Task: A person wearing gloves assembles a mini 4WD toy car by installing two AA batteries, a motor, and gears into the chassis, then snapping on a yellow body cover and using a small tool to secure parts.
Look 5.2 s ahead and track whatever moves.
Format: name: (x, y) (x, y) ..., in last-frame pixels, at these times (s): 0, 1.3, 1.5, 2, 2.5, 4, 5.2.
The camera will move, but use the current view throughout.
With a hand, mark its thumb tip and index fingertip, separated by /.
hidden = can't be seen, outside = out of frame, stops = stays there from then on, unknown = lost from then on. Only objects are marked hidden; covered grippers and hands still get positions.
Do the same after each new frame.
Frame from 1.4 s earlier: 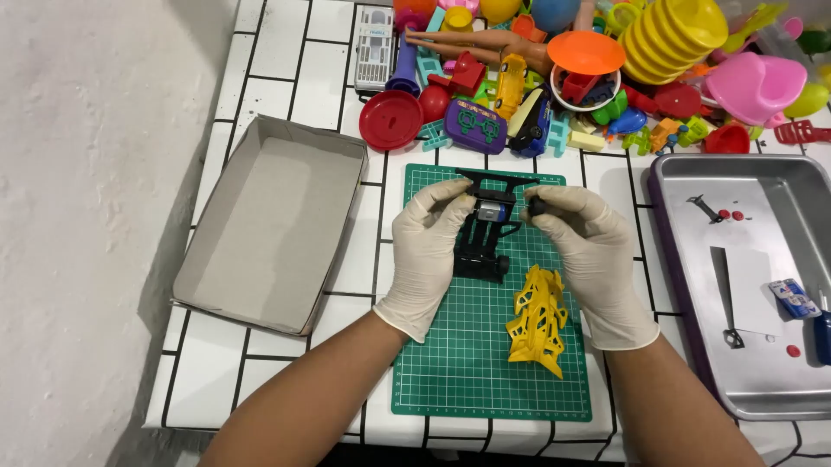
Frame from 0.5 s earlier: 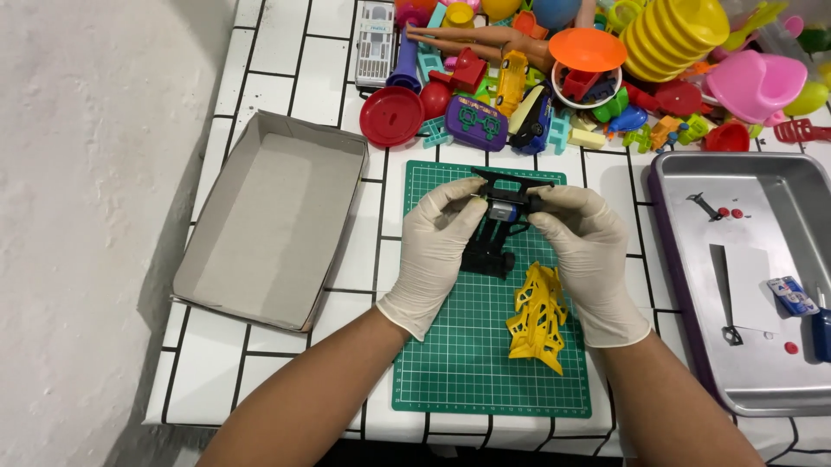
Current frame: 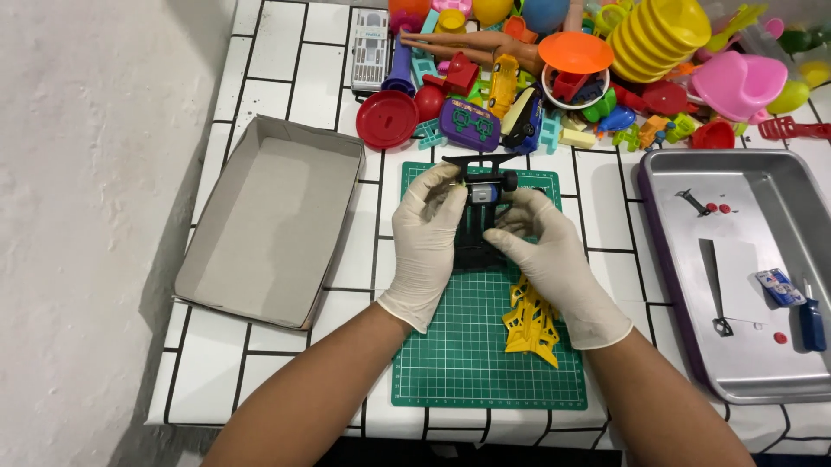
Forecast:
black toy car chassis: (479, 214) (462, 185) (458, 183) (455, 182) (463, 181) (472, 187) (474, 187)
small black wheel: hidden (537, 197) (537, 197) (504, 217) (497, 217) stops
left hand: (464, 186)/(458, 170) (468, 186)/(473, 171) (463, 183)/(468, 171) (468, 181)/(471, 168) (482, 185)/(480, 168) (480, 181)/(489, 167) (477, 180)/(487, 169)
right hand: (482, 235)/(499, 197) (593, 184)/(580, 162) (535, 204)/(545, 179) (503, 231)/(490, 187) (497, 230)/(498, 198) (500, 228)/(500, 213) (494, 228)/(496, 211)

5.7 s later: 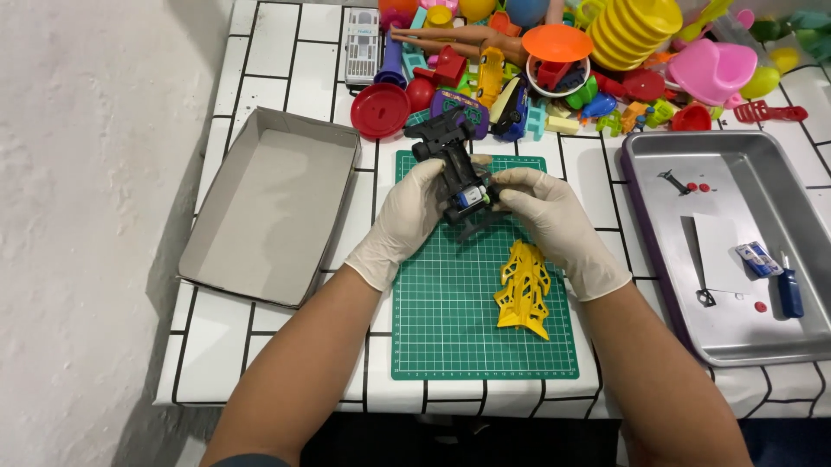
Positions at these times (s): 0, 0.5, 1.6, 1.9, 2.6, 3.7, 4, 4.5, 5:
black toy car chassis: (457, 171) (454, 166) (458, 170) (459, 168) (457, 180) (468, 187) stops
small black wheel: (452, 215) (438, 211) (436, 211) (439, 210) (435, 220) stops
small black wheel: (493, 193) (487, 196) (490, 203) (489, 199) (485, 213) (491, 225) (489, 217) (487, 214) hidden
blue and white AA battery: (763, 258) (763, 258) (763, 258) (763, 258) (765, 258) (594, 194) (481, 176) (460, 188) (464, 182)
left hand: (452, 163)/(480, 149) (443, 143)/(467, 142) (443, 148)/(475, 151) (445, 148)/(475, 151) (443, 162)/(483, 169) (458, 173)/(492, 171) (456, 183)/(468, 167) (459, 168)/(471, 162) (460, 169)/(475, 159)
right hand: (500, 196)/(495, 178) (510, 182)/(499, 160) (504, 191)/(494, 166) (513, 184)/(499, 177) (774, 274)/(767, 268) (595, 200)/(591, 171) (475, 188)/(490, 170) (462, 214)/(456, 189) (470, 201)/(465, 185)

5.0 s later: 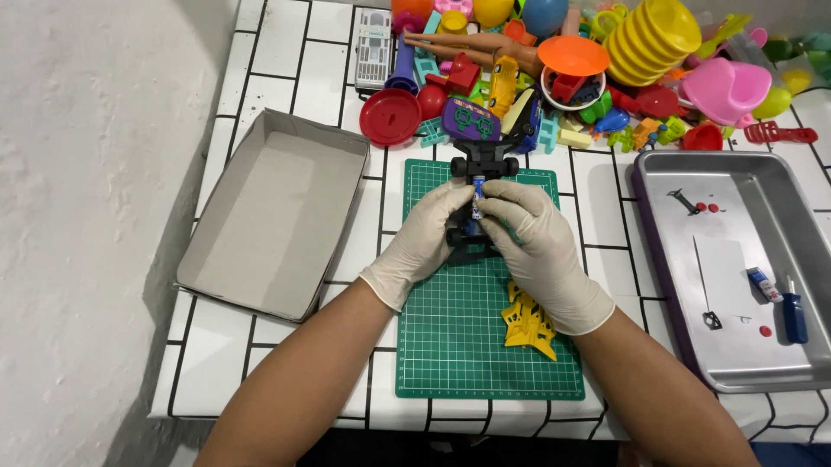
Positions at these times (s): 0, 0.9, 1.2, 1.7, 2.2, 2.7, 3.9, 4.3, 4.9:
black toy car chassis: (479, 198) (486, 196) (487, 195) (488, 194) (487, 197) (485, 196) (493, 214) stops
small black wheel: hidden hidden hidden hidden hidden (503, 235) (508, 254) hidden hidden
left hand: (475, 184)/(490, 174) (480, 180)/(494, 168) (481, 179)/(493, 166) (493, 192)/(504, 176) (492, 195)/(506, 184) (496, 190)/(507, 173) (501, 209)/(508, 183) (506, 211)/(517, 186) (501, 204)/(513, 179)
right hand: (483, 217)/(479, 201) (486, 208)/(515, 162) (483, 209)/(516, 160) (484, 206)/(516, 156) (483, 211)/(506, 164) (531, 177)/(548, 153) (494, 226)/(494, 196) (488, 221)/(495, 193) (488, 217)/(497, 191)

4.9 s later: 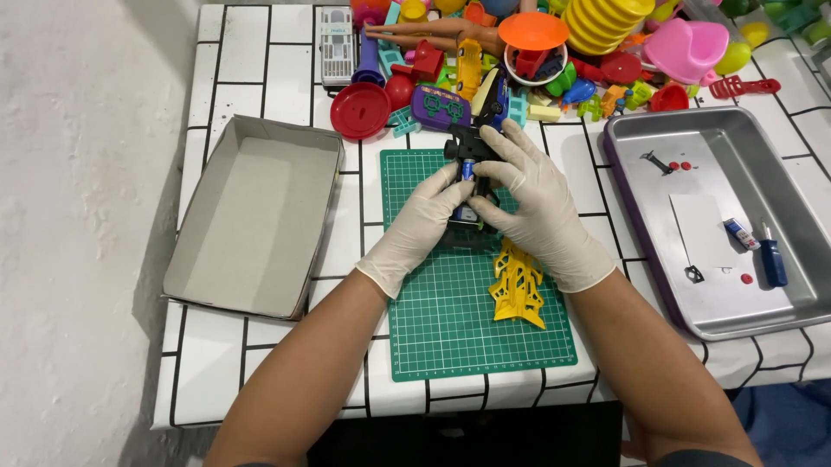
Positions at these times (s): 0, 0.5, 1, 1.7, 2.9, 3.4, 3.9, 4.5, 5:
blue and white AA battery: (740, 233) (740, 233) (740, 233) (740, 233) (740, 233) (746, 231) (726, 181) (485, 205) (474, 215)
left hand: (478, 180)/(487, 155) (482, 179)/(490, 153) (483, 178)/(492, 153) (471, 174)/(490, 149) (491, 185)/(503, 166) (479, 180)/(494, 163) (477, 184)/(496, 167) (477, 177)/(480, 155) (474, 175)/(478, 157)
right hand: (469, 196)/(473, 170) (473, 195)/(477, 168) (472, 194)/(477, 166) (474, 191)/(483, 161) (531, 164)/(530, 155) (771, 246)/(753, 237) (716, 189)/(727, 176) (473, 213)/(480, 202) (465, 222)/(474, 212)

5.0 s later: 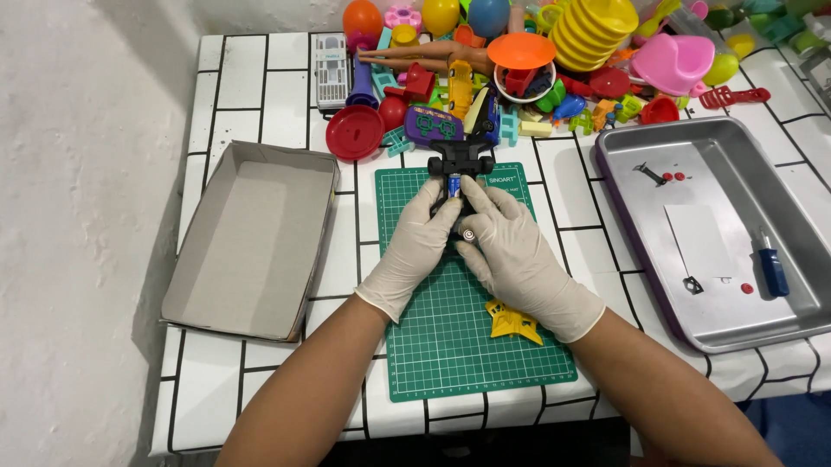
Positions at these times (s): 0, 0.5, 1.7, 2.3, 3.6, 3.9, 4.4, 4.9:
black toy car chassis: (458, 195) (461, 194) (455, 202) (474, 216) (466, 208) (469, 205) (469, 207) (477, 208)
small black wheel: hidden hidden (482, 230) (488, 254) (487, 243) (487, 238) (487, 239) hidden
blue and white AA battery: (453, 189) (455, 188) (446, 192) (469, 207) (458, 198) (461, 196) (463, 197) (471, 202)
blue and white AA battery: (467, 235) (468, 235) (524, 190) hidden (553, 175) (509, 196) (479, 205) (483, 209)
left hand: (465, 195)/(469, 178) (464, 196)/(470, 179) (458, 196)/(456, 180) (485, 217)/(489, 192) (478, 206)/(484, 196) (476, 204)/(483, 190) (476, 209)/(484, 183) (486, 212)/(491, 181)
right hand: (458, 242)/(467, 232) (458, 243)/(469, 233) (517, 181)/(534, 155) (489, 205)/(500, 163) (548, 177)/(547, 129) (496, 194)/(512, 170) (467, 204)/(486, 185) (483, 200)/(496, 193)

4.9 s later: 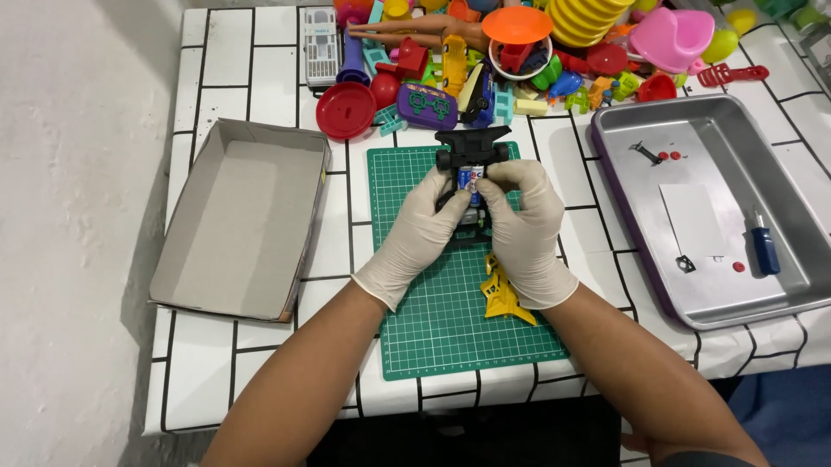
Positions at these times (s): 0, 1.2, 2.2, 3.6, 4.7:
black toy car chassis: (470, 187) (474, 206) (472, 207) (454, 185) (466, 189)
small black wheel: hidden (493, 243) (493, 243) (478, 215) (491, 215)
blue and white AA battery: (464, 180) (468, 200) (468, 201) (449, 179) (459, 183)
blue and white AA battery: (475, 184) (482, 200) (481, 201) (460, 178) (492, 180)
left hand: (479, 190)/(484, 159) (496, 215)/(496, 199) (498, 219)/(499, 199) (475, 190)/(472, 170) (477, 197)/(480, 173)
right hand: (476, 179)/(489, 170) (481, 178)/(491, 163) (474, 178)/(484, 167) (472, 186)/(464, 163) (491, 175)/(496, 149)

